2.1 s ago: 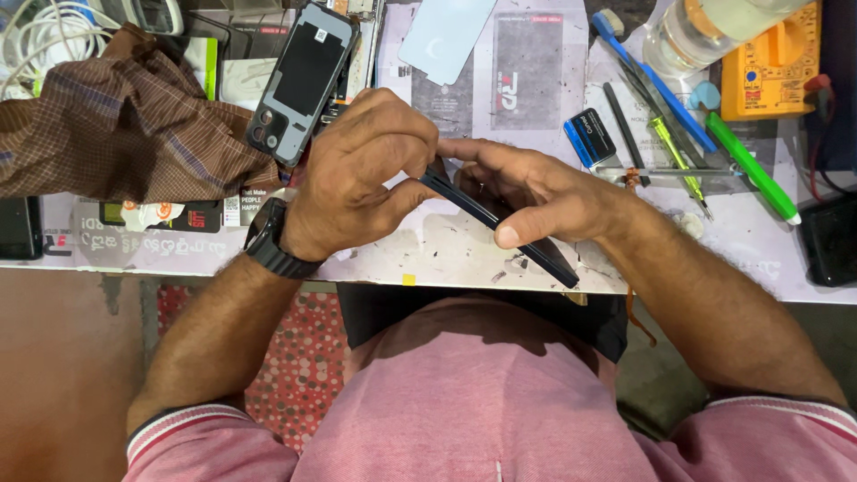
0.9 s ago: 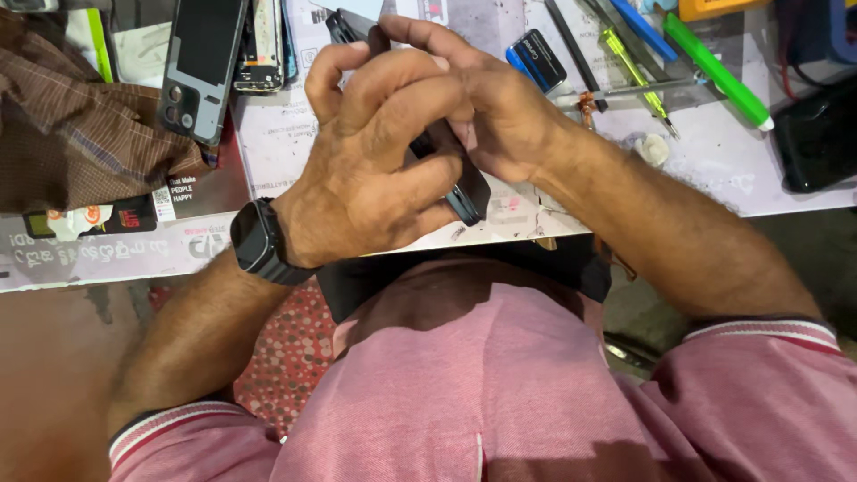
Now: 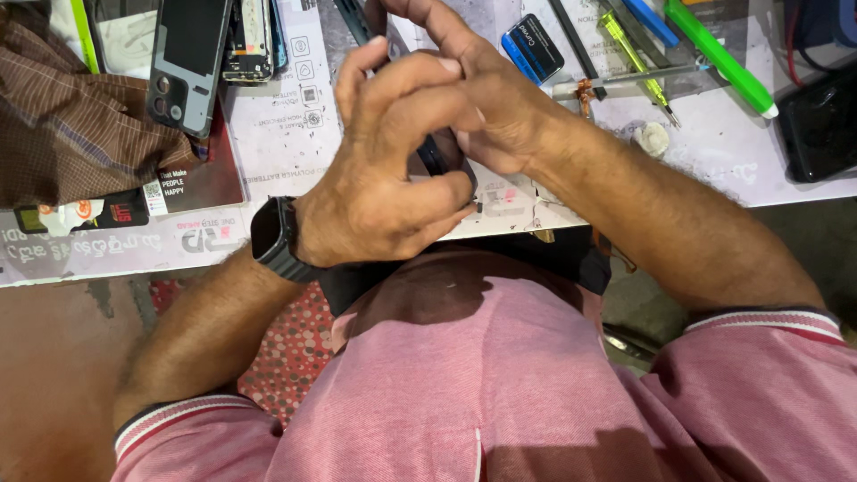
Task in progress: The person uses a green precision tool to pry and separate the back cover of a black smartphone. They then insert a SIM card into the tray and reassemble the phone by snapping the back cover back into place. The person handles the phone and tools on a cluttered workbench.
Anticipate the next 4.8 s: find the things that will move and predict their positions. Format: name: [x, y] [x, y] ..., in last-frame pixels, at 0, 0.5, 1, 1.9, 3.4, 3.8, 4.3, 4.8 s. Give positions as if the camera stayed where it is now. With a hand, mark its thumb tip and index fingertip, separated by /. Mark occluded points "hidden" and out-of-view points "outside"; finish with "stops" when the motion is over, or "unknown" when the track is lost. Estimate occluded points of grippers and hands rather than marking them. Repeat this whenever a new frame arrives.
black smartphone: [410, 104] [431, 79] [422, 81] [392, 78] [401, 48] [401, 32] [390, 47] [405, 26]
black phone back frame: [406, 107] [423, 83] [412, 85] [383, 79] [395, 50] [395, 34] [378, 50] [371, 49]
left hand: [461, 201]/[451, 194] [460, 222]/[462, 201] outside [342, 11]/outside [329, 25]/outside [314, 9]/outside outside outside
right hand: [420, 97]/[379, 6] [421, 53]/outside [417, 66]/outside [390, 99]/outside [430, 55]/outside [440, 22]/outside [400, 56]/outside [422, 17]/outside

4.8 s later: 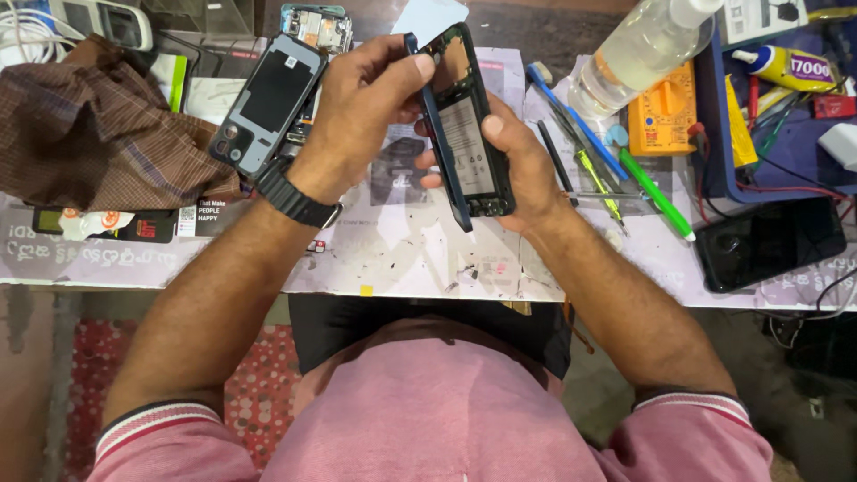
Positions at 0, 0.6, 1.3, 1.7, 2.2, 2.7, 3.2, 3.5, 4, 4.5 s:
black phone back frame: [438, 134] [421, 134] [409, 134] [406, 136] [399, 137] [400, 135] [393, 138] [388, 140] [390, 149] [392, 151]
left hand: [418, 66]/[428, 55] [394, 66]/[422, 66] [371, 66]/[407, 53] [361, 69]/[402, 56] [354, 71]/[404, 56] [351, 69]/[396, 48] [342, 68]/[397, 46] [337, 69]/[397, 48] [341, 81]/[396, 52] [341, 90]/[398, 74]
right hand: [492, 119]/[437, 87] [504, 108]/[447, 90] [512, 104]/[438, 105] [513, 106]/[441, 107] [515, 104]/[439, 104] [513, 103]/[444, 95] [511, 110]/[443, 93] [511, 109]/[445, 93] [516, 109]/[446, 98] [520, 101]/[451, 105]

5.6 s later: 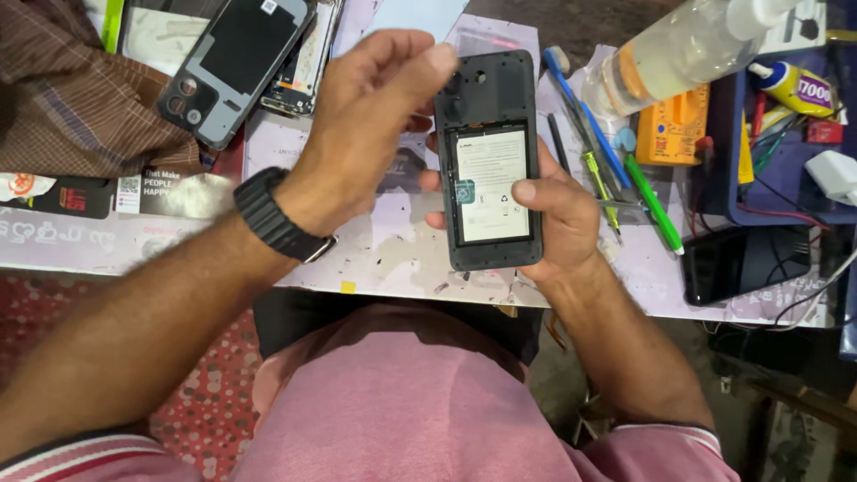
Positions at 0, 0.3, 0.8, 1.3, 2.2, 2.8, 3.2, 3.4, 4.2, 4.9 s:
black smartphone: [489, 163] [478, 173] [450, 146] [455, 156] [474, 157] [467, 167] [465, 180] [466, 188] [467, 197] [461, 234]
black phone back frame: [489, 161] [478, 173] [450, 146] [465, 144] [489, 150] [481, 160] [480, 174] [478, 183] [471, 190] [461, 235]
left hand: [438, 67]/[445, 61] [379, 76]/[470, 104] [354, 67]/[449, 59] [389, 102]/[446, 76] [462, 174]/[444, 74] [458, 194]/[448, 93] [450, 213]/[453, 118] [450, 220]/[457, 119] [444, 234]/[458, 131] [397, 124]/[457, 201]
right hand: [521, 185]/[467, 120] [522, 149]/[458, 126] [450, 217]/[485, 108] [477, 222]/[493, 109] [517, 219]/[516, 117] [514, 230]/[514, 129] [507, 251]/[517, 143] [505, 258]/[521, 152] [493, 273]/[512, 162] [515, 259]/[484, 205]

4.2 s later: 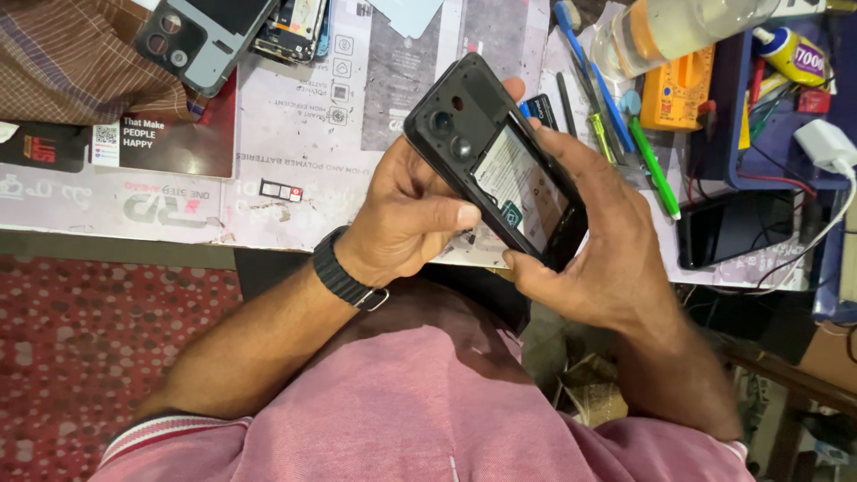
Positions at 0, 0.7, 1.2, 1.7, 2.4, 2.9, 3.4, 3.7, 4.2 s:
black smartphone: [493, 171] [480, 212] [509, 175] [495, 163] [533, 137] [529, 117] [520, 111] [524, 119] [520, 126]
black phone back frame: [498, 163] [480, 213] [509, 178] [504, 169] [526, 143] [524, 116] [525, 108] [523, 122] [529, 124]
left hand: [472, 215]/[484, 94] [415, 83]/[474, 175] [511, 132]/[542, 155] [474, 60]/[526, 143] [440, 0]/[536, 127] [515, 182]/[547, 68] [518, 167]/[540, 99] [512, 179]/[539, 58] [509, 176]/[543, 86]
right hand: [513, 254]/[547, 132] [530, 237]/[517, 181] [562, 174]/[574, 145] [532, 188]/[560, 114] [544, 202]/[593, 93] [521, 203]/[602, 107] [517, 203]/[592, 111] [522, 206]/[586, 118] [538, 200]/[587, 124]

